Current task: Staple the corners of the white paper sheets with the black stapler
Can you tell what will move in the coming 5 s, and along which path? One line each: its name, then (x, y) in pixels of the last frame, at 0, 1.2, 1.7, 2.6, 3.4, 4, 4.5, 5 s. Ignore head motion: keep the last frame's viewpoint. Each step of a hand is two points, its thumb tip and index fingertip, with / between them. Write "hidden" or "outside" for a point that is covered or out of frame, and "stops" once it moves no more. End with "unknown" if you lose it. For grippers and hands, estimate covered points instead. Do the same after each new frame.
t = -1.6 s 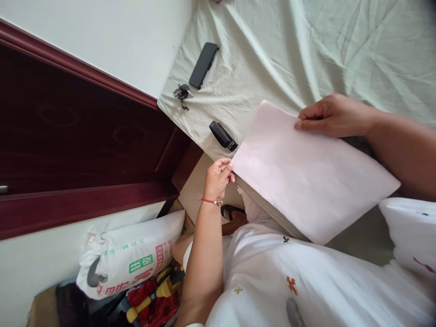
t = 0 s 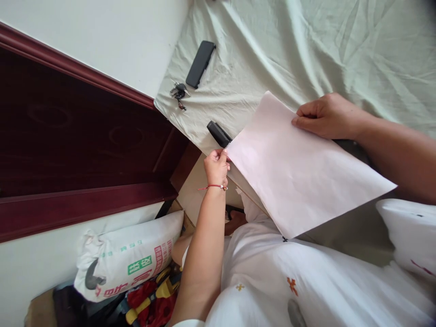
left hand: (228, 147)/(227, 153) (226, 152)/(220, 152) (225, 149)/(218, 152) (225, 149)/(218, 137) (223, 147)/(223, 139) (221, 155)/(227, 141) (224, 156)/(222, 139) (242, 172)/(243, 176)

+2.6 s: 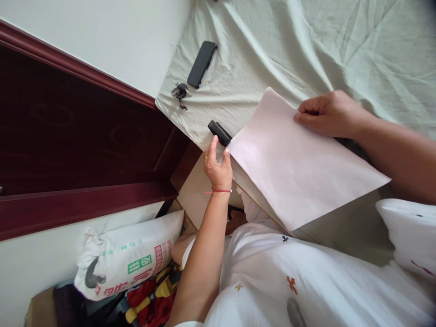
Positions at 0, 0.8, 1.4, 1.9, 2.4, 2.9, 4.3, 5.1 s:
stack of white paper sheets: (296, 159) (296, 158) (297, 158) (302, 168) (304, 162) (284, 155) (292, 161) (290, 157)
left hand: (226, 149)/(219, 137) (223, 147)/(223, 139) (221, 155)/(227, 140) (225, 156)/(223, 139) (242, 172)/(244, 175) (240, 167)/(234, 179) (239, 168)/(236, 173) (240, 168)/(235, 177)
right hand: (299, 117)/(301, 123) (299, 117)/(301, 123) (297, 117)/(300, 122) (297, 122)/(300, 127) (301, 118)/(300, 123) (297, 129)/(296, 125) unknown

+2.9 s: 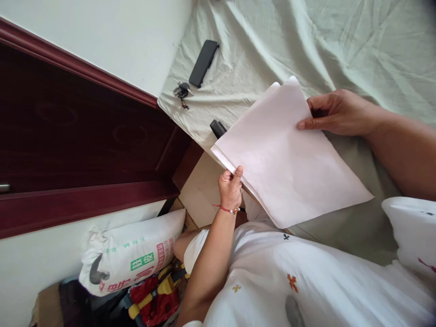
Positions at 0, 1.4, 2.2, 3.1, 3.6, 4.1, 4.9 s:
stack of white paper sheets: (286, 154) (294, 161) (293, 156) (294, 154) (294, 152) (293, 154) (293, 162)

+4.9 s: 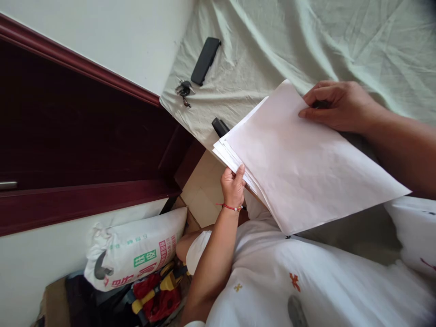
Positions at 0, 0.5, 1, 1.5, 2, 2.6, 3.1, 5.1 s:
stack of white paper sheets: (296, 160) (294, 161) (294, 162) (265, 149) (238, 122) (254, 109) (290, 110) (316, 151)
left hand: (245, 164)/(241, 170) (248, 166)/(244, 169) (254, 167)/(252, 167) (239, 163)/(236, 157) (211, 149)/(209, 144) (243, 153)/(234, 144) (229, 159)/(220, 146) (236, 166)/(237, 157)
right hand: (301, 114)/(303, 111) (302, 116)/(304, 114) (301, 117)/(303, 115) (297, 123)/(292, 106) unknown

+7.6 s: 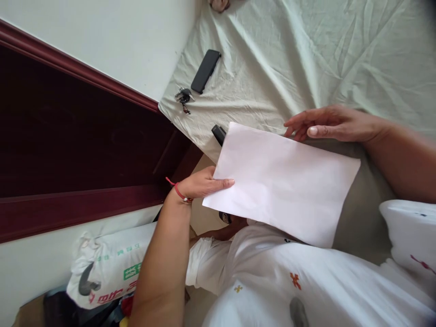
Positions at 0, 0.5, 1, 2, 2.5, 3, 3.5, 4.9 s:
stack of white paper sheets: (283, 182) (313, 172) (308, 173) (304, 163) (304, 160) (305, 160) (306, 158) (289, 153)
left hand: (234, 189)/(238, 181) (255, 164)/(252, 169) (241, 161)/(237, 161) (232, 154)/(224, 155) (231, 159)/(218, 146) (232, 160)/(224, 146) (232, 164)/(232, 150) (245, 165)/(241, 177)
right hand: (307, 134)/(285, 128) (299, 142)/(295, 145) (296, 135)/(312, 138) (298, 128)/(312, 132) (299, 127)/(316, 131) (299, 126)/(312, 132) (299, 126)/(315, 131) (299, 135)/(296, 127)

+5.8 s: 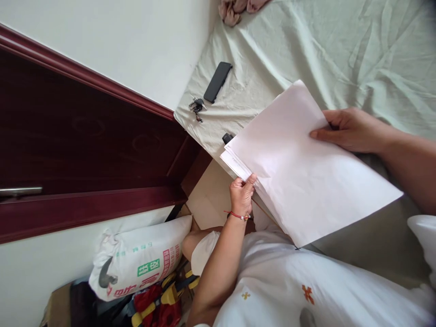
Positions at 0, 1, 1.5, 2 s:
stack of white paper sheets: (305, 165) (306, 166) (303, 165) (313, 175)
left hand: (256, 174)/(250, 183) (250, 172)/(249, 171) (245, 171)/(244, 168) (246, 175)/(246, 167)
right hand: (308, 136)/(306, 132) (308, 138)/(309, 137) (309, 130)/(314, 132) (308, 135)/(315, 137)

